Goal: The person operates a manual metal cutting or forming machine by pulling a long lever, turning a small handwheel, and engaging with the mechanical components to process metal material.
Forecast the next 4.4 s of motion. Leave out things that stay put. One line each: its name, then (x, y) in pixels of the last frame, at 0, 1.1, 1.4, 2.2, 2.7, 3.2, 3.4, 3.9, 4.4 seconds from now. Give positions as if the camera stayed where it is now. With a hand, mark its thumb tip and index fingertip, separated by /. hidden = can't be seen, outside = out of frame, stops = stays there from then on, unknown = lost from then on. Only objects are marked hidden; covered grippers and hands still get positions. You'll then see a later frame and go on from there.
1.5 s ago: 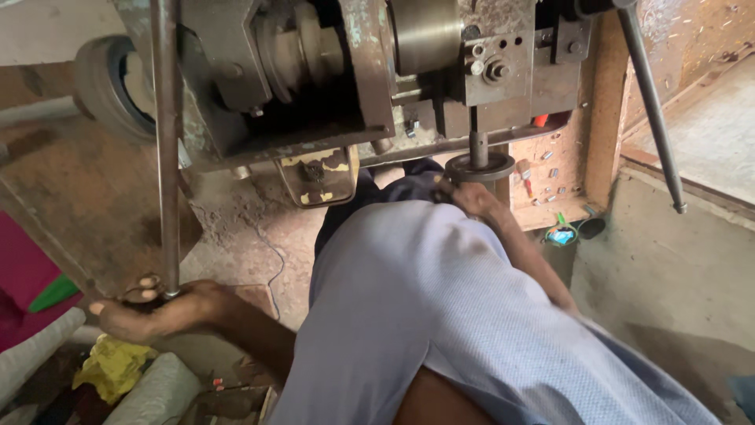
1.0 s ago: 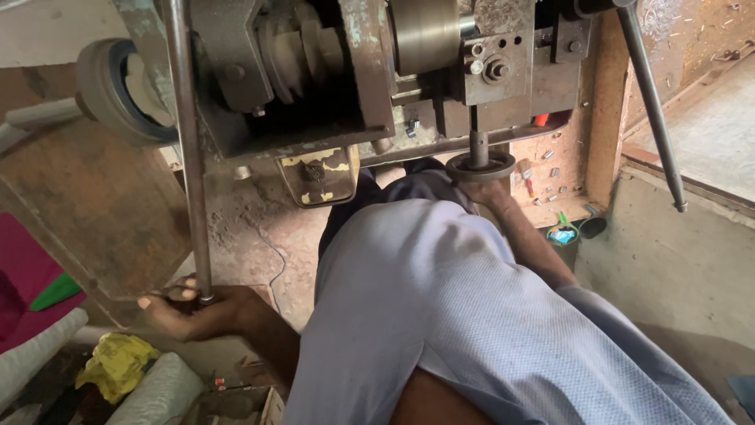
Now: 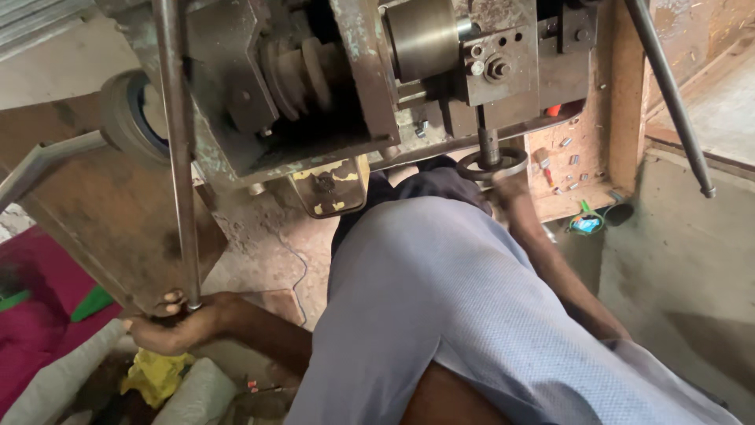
left hand: (149, 315)/(125, 317) (171, 297)/(138, 324) (162, 311)/(131, 315) (134, 336)/(148, 309) (139, 331)/(139, 308) (159, 307)/(133, 324) (143, 322)/(141, 307) (176, 299)/(144, 327) (135, 327)/(152, 313)
right hand: (494, 177)/(484, 179) (465, 178)/(463, 182) (491, 190)/(487, 190) (495, 172)/(490, 170) (547, 146)/(506, 161) (541, 149)/(503, 165) (468, 177)/(465, 174) (463, 185)/(465, 187) (496, 186)/(486, 182)

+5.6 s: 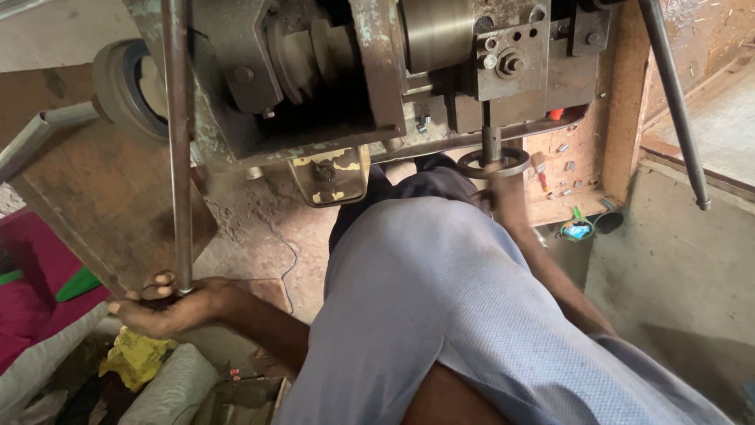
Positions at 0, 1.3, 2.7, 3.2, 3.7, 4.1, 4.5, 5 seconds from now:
left hand: (125, 317)/(129, 292) (110, 322)/(141, 300) (162, 291)/(117, 300) (138, 303)/(127, 302) (118, 324)/(131, 292) (114, 316)/(143, 296) (124, 311)/(141, 300) (127, 317)/(130, 292)
right hand: (495, 167)/(485, 185) (469, 174)/(466, 171) (495, 183)/(489, 185) (463, 181)/(460, 181) (494, 174)/(481, 180) (551, 146)/(511, 164) (543, 148)/(511, 172) (507, 182)/(498, 182)

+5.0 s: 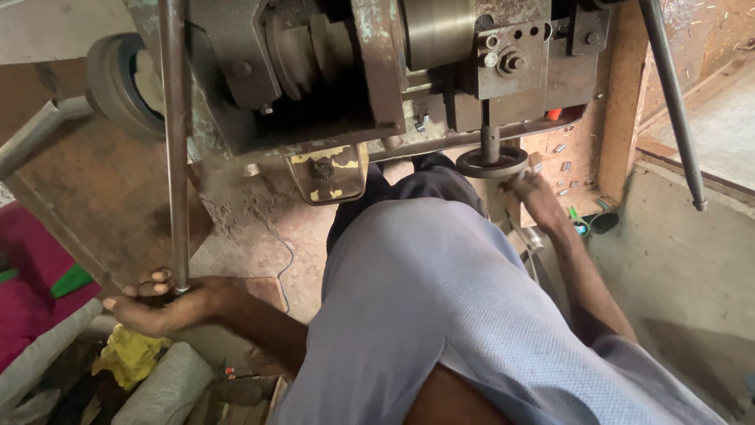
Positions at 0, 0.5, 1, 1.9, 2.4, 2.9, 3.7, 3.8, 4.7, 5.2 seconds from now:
long steel lever: (177, 145) (177, 144) (177, 145) (181, 147) (178, 149) (178, 143) (174, 145) (176, 146) (294, 90) (312, 82)
small metal handwheel: (492, 161) (493, 161) (491, 164) (494, 162) (490, 162) (493, 160) (490, 161) (491, 162) (559, 200) (563, 213)
left hand: (124, 313)/(127, 288) (132, 294)/(123, 301) (107, 309)/(133, 292) (111, 312)/(129, 287) (151, 283)/(113, 297) (128, 307)/(109, 288) (132, 290)/(119, 295) (121, 299)/(121, 292) (172, 174)/(202, 177) (180, 150)/(206, 153)
right hand: (508, 181)/(499, 181) (469, 178)/(456, 174) (474, 176)/(466, 181) (504, 165)/(487, 173) (470, 192)/(471, 195) (466, 182)/(464, 179) (549, 145)/(508, 164) (551, 145)/(509, 163) (535, 216)/(524, 213) (525, 211)/(522, 208)

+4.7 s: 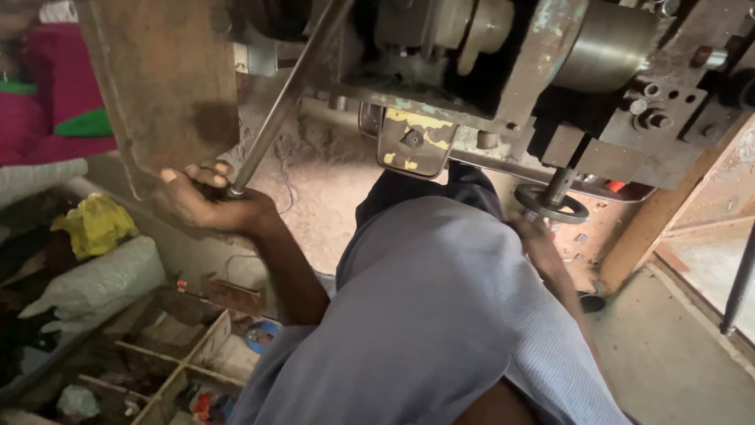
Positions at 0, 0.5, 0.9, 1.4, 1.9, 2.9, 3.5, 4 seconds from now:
long steel lever: (289, 94) (308, 86) (336, 83) (375, 77) (401, 74) (149, 145) (145, 148) (142, 151)
small metal handwheel: (551, 203) (555, 216) (554, 234) (558, 255) (554, 261) (472, 164) stops
left hand: (165, 178)/(196, 181) (173, 154)/(200, 157) (194, 140)/(222, 155) (226, 119)/(254, 135) (245, 106)/(275, 126) (118, 300)/(70, 317) (118, 319)/(82, 322) (115, 345)/(87, 324)
right hand: (527, 219)/(516, 216) (518, 214)/(515, 211) (518, 233)/(519, 221) (539, 249)/(534, 240) (540, 245)/(529, 237) (443, 182)/(447, 182) (500, 160)/(480, 166) (526, 142)/(487, 153)

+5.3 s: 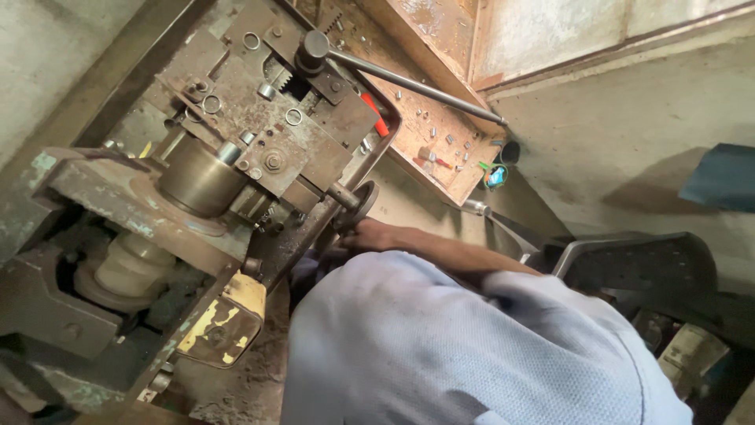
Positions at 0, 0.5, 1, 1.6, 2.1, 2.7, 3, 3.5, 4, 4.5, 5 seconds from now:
long steel lever: hidden hidden (17, 390) (125, 201) (151, 165) (153, 154) (162, 147) (163, 147) (161, 152) (172, 154) (160, 149)
small metal handwheel: (355, 207) (362, 216) (365, 218) (450, 167) (465, 162) (475, 169) (481, 166) (483, 163) stops
right hand: (346, 240)/(340, 241) (368, 223)/(373, 231) (388, 175)/(388, 214) (429, 186)/(427, 183) (465, 166)/(462, 164) (459, 177)/(459, 169) (528, 158)/(497, 160) (539, 145)/(500, 160) (468, 167)/(463, 168) (480, 165)/(470, 157) (489, 163)/(494, 161)

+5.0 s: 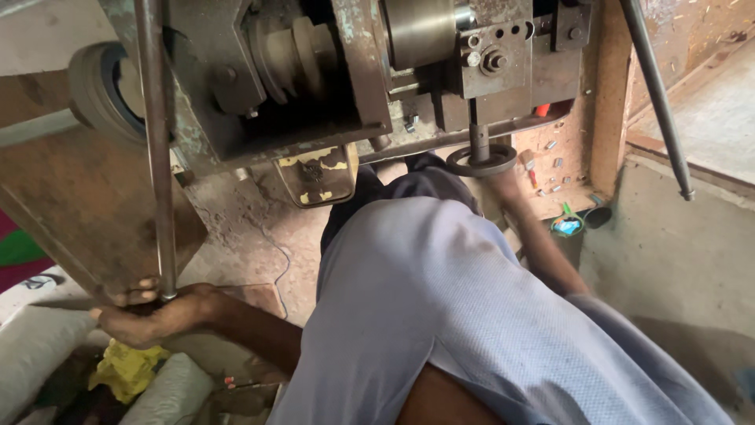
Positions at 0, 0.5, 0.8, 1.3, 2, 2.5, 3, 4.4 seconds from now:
left hand: (116, 321)/(102, 302) (112, 318)/(132, 297) (105, 325)/(134, 299) (152, 293)/(115, 312) (143, 290)/(111, 314) (142, 283)/(110, 315) (145, 286)/(111, 314) (139, 290)/(109, 317)
right hand: (488, 163)/(493, 161) (539, 142)/(501, 155) (542, 142)/(497, 152) (473, 165)/(469, 167) (451, 191)/(443, 180) (494, 169)/(478, 181) (537, 144)/(495, 155) (464, 187)/(462, 189)

